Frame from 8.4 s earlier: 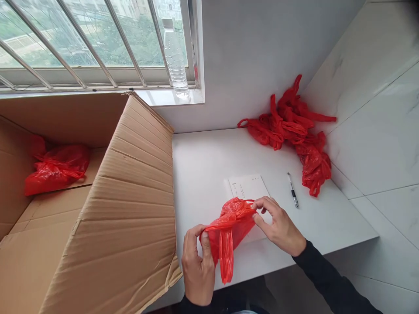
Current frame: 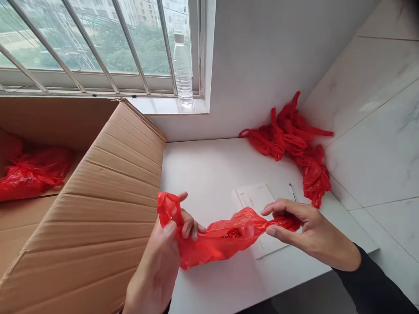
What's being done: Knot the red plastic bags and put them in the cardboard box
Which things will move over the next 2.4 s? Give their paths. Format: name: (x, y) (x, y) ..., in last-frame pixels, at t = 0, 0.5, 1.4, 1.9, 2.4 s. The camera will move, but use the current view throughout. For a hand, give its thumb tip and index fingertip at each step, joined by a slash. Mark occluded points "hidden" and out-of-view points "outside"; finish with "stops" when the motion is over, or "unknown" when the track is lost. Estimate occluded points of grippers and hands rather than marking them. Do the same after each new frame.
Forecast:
round red plastic bag: (223, 238) (232, 236) (223, 241) (218, 245) (219, 237)
right hand: (269, 228)/(264, 216) (251, 244)/(244, 229) (237, 229)/(229, 223) (216, 223)/(210, 227) (248, 210)/(245, 211)

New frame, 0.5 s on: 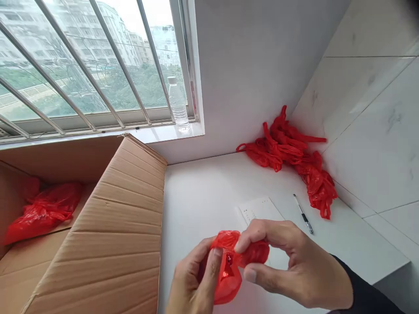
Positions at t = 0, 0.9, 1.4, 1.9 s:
round red plastic bag: (228, 266) (223, 271) (222, 275) (224, 264)
right hand: (248, 273)/(239, 258) (234, 257)/(226, 250) (219, 250)/(213, 254) (252, 230)/(250, 232)

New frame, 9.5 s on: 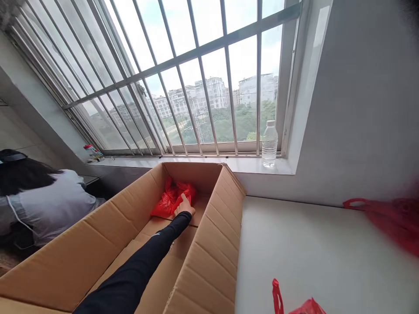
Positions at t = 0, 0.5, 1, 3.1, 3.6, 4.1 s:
crumpled red plastic bag: (302, 307) (302, 307) outside hidden hidden outside

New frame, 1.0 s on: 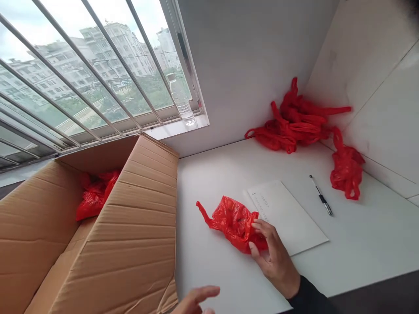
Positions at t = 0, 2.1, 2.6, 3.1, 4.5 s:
crumpled red plastic bag: (236, 224) (242, 266) (248, 263) (240, 257) hidden
right hand: (255, 242)/(252, 225) (281, 241)/(282, 251) (277, 223)/(273, 230) (278, 224)/(271, 229) unknown

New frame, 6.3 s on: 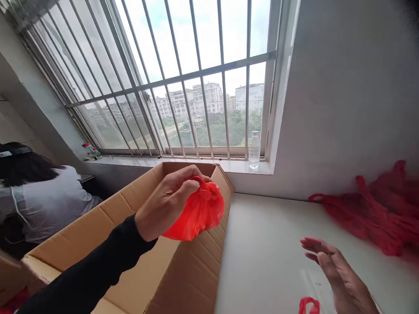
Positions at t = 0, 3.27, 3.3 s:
round red plastic bag: (195, 211) (183, 192) (184, 192)
left hand: (200, 179)/(203, 190) (186, 193)/(184, 188) (188, 195)/(185, 190)

